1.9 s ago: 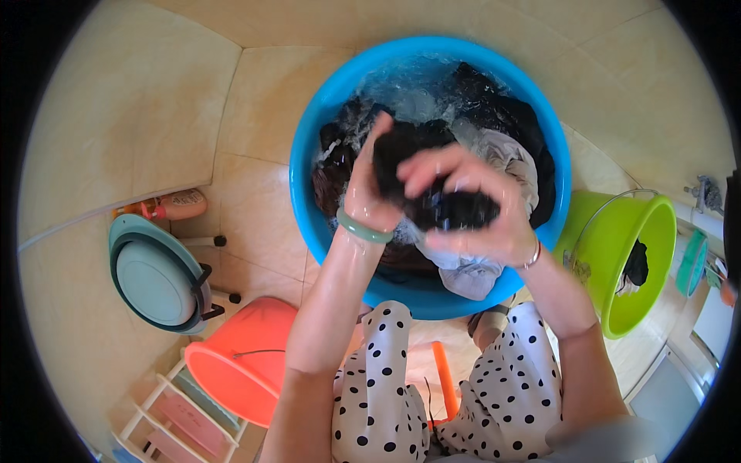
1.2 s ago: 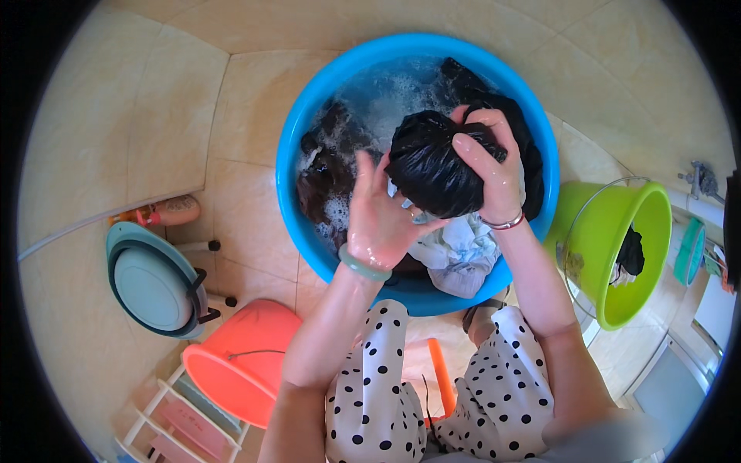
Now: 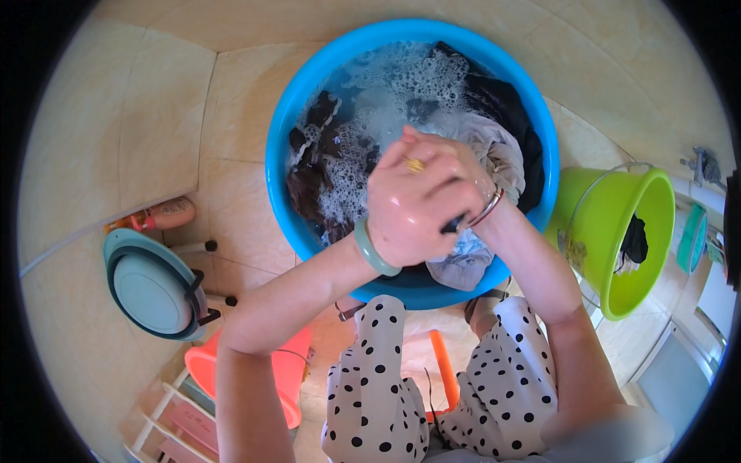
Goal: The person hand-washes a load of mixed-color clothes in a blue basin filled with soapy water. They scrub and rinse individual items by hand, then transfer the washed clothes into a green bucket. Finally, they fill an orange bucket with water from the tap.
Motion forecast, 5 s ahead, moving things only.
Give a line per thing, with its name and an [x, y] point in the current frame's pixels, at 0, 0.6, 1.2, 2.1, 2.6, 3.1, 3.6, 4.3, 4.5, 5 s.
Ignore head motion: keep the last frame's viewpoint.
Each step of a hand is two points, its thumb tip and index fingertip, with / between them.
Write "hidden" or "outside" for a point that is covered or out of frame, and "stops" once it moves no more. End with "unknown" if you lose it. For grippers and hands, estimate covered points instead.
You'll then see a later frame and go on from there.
black garment: [452, 220] [440, 173] [523, 198] [639, 234] [631, 238] stops
large black garment: [504, 110] [504, 110] [504, 110] [504, 110] [481, 112] [538, 152] [519, 79] [424, 111] [462, 118] [479, 131]
white and blue patterned garment: [463, 252] [463, 252] [463, 252] [463, 252] [413, 195] [398, 199] [396, 250] [396, 250] [414, 222] [402, 216]
pale lilac garment: [496, 150] [496, 150] [496, 150] [496, 150] [496, 150] [466, 208] [457, 209] [457, 209] [457, 209] [465, 218]
left hand: [450, 207]/[465, 209] [378, 125]/[404, 125] [464, 157]/[479, 156] [605, 214]/[612, 178] [427, 238]/[440, 229] [417, 213]/[426, 190] [320, 79]/[383, 63] [409, 157]/[367, 108] [421, 228]/[417, 171] [439, 262]/[457, 268]
right hand: [422, 135]/[406, 151] [489, 122]/[486, 144] [623, 161]/[588, 144] [661, 248]/[665, 237] [488, 133]/[500, 126] [627, 149]/[610, 123] [688, 89]/[647, 50] [459, 121]/[461, 91] [509, 136]/[519, 113] [507, 183]/[523, 174]

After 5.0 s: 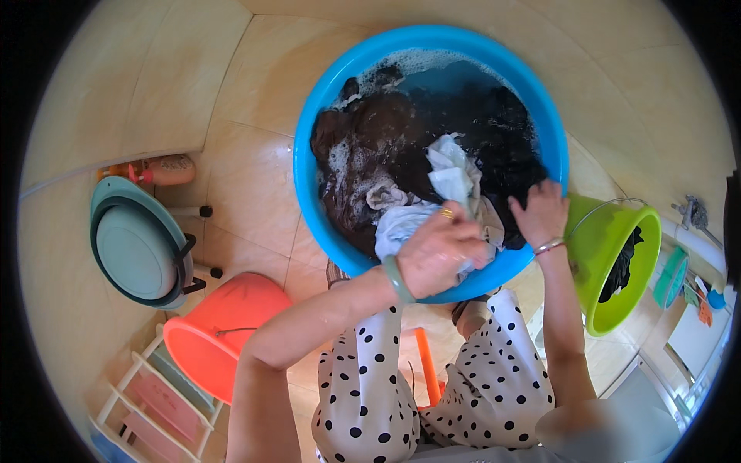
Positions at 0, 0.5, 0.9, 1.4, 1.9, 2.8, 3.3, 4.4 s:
large black garment: [505, 145] [538, 161] stops
small dark brown garment: [423, 168] [418, 157] [492, 171] [472, 114] [416, 125] [437, 137] [434, 126] [417, 141]
white and blue patterned garment: [431, 208] [428, 226] [466, 236] stops
left hand: [457, 258]/[476, 265] [462, 277]/[476, 277] [387, 147]/[413, 109] [409, 115]/[434, 116] [395, 126]/[372, 101] [406, 106]/[429, 93] [394, 114]/[385, 106] [395, 115]/[412, 105]
right hand: [519, 196]/[535, 191] [420, 172]/[430, 159] [601, 181]/[601, 116] [550, 96]/[538, 67] [431, 129]/[445, 113] [390, 177]/[410, 176] [449, 113]/[465, 109] [371, 185]/[392, 186]

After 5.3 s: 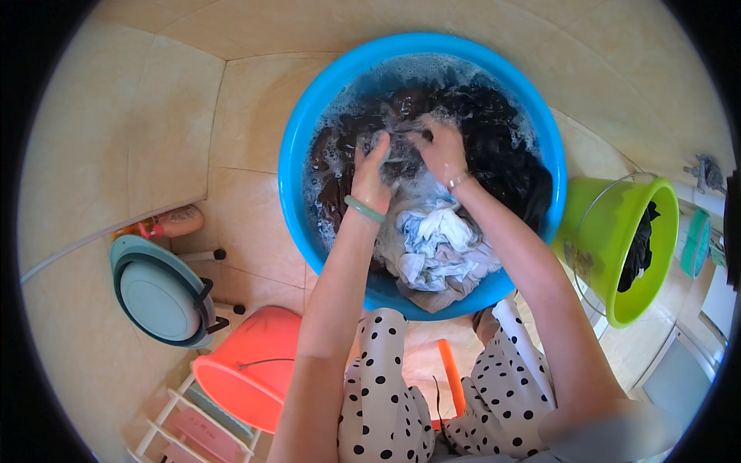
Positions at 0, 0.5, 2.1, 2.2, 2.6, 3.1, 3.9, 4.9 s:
small dark brown garment: [401, 141] [390, 164] [413, 175] [421, 177] [429, 194] [428, 188] [439, 234] [517, 208]
left hand: [381, 135]/[378, 130] [369, 139]/[395, 118] [372, 171]/[397, 153] [378, 173]/[404, 154] [371, 164]/[411, 156] [428, 179]/[405, 168] [472, 301]/[472, 299] [523, 196]/[485, 165]
right hand: [411, 134]/[417, 127] [330, 249]/[336, 240] [441, 136]/[449, 92] [446, 132]/[447, 92] [433, 173]/[448, 156] [478, 150]/[459, 153] [400, 220]/[410, 236] [571, 228]/[574, 196]

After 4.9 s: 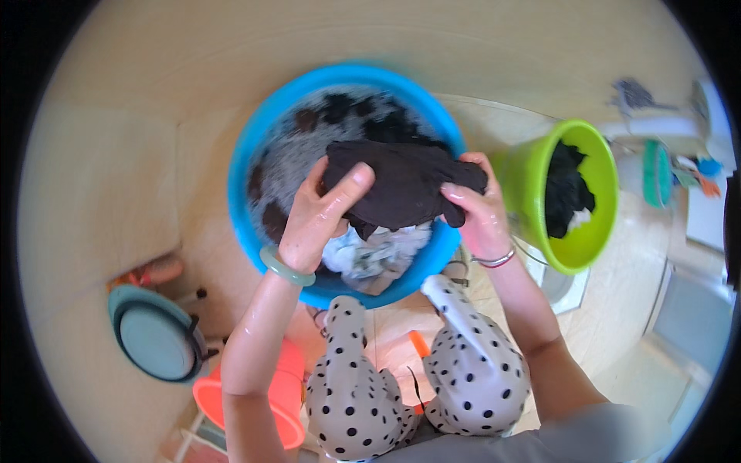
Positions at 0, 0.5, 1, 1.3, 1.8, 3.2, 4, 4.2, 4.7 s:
small dark brown garment: [399, 185] [579, 188] [564, 174] stops
brown drawstring shorts: [271, 214] [271, 214] [271, 214] [276, 198] [246, 164] [239, 173] [262, 188] [293, 174] [323, 156]
left hand: [373, 171]/[364, 160] [568, 200]/[561, 157] [293, 207]/[256, 173] [291, 216]/[274, 178] [251, 189]/[253, 115] [244, 179]/[278, 146] [286, 180]/[297, 165] [293, 186]/[294, 174] [301, 157]/[310, 158]
right hand: [450, 187]/[456, 162] [611, 201]/[594, 187] [406, 181]/[397, 159] [320, 178]/[285, 151] [346, 134]/[343, 89] [293, 216]/[293, 194] [287, 204]/[292, 202] [331, 139]/[338, 141] [338, 148]/[351, 139]

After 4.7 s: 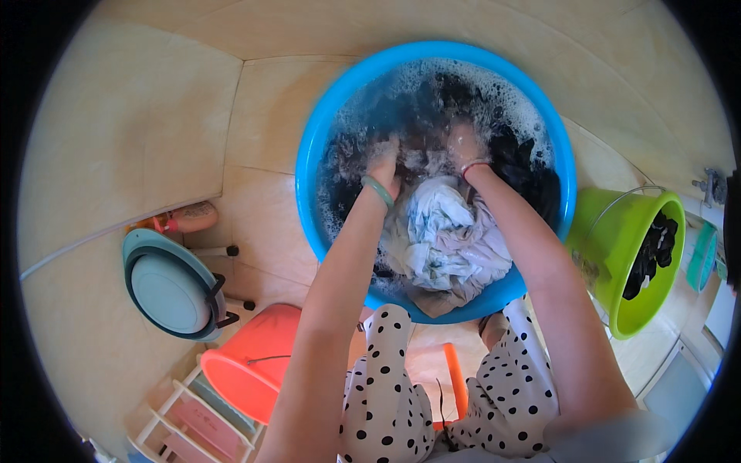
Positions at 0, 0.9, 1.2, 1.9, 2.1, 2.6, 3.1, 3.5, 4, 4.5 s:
brown drawstring shorts: [423, 145] [415, 152] [424, 169] [423, 142] [405, 150] [416, 159] [454, 145] [433, 125] [401, 134] [448, 121]
left hand: [386, 135]/[392, 138] [387, 146]/[413, 134] [386, 151]/[404, 145] [397, 135]/[400, 140] [374, 113]/[413, 118] [389, 141]/[423, 133] [408, 174]/[397, 147] [407, 172]/[399, 129] [407, 153]/[392, 128] [389, 144]/[381, 133]
right hand: [428, 136]/[442, 129] [379, 235]/[387, 234] [440, 146]/[444, 147] [444, 140]/[454, 134] [412, 185]/[416, 171] [374, 244]/[388, 240] [516, 133]/[520, 127] [431, 168]/[422, 126] [418, 128]/[418, 123] [445, 132]/[444, 92]

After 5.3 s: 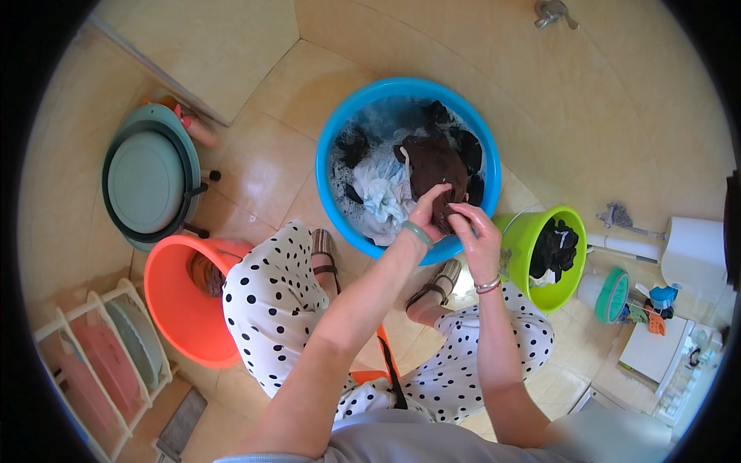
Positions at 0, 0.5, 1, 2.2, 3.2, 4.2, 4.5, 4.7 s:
brown drawstring shorts: [437, 174] [457, 184] [473, 155] [458, 141] [460, 145] [460, 153] [463, 161] [462, 163]
left hand: [447, 183]/[461, 185] [444, 176]/[470, 160] [491, 182]/[497, 202] [467, 131]/[470, 144] [472, 178]/[458, 180] [487, 162]/[465, 135] [493, 160]/[465, 138] [488, 148]/[466, 145]
right hand: [458, 218]/[457, 211] [462, 185]/[432, 165] [481, 141]/[463, 144] [457, 171]/[464, 139] [469, 123]/[472, 107] [489, 128]/[487, 99] [488, 120]/[489, 113] [481, 118]/[487, 97]

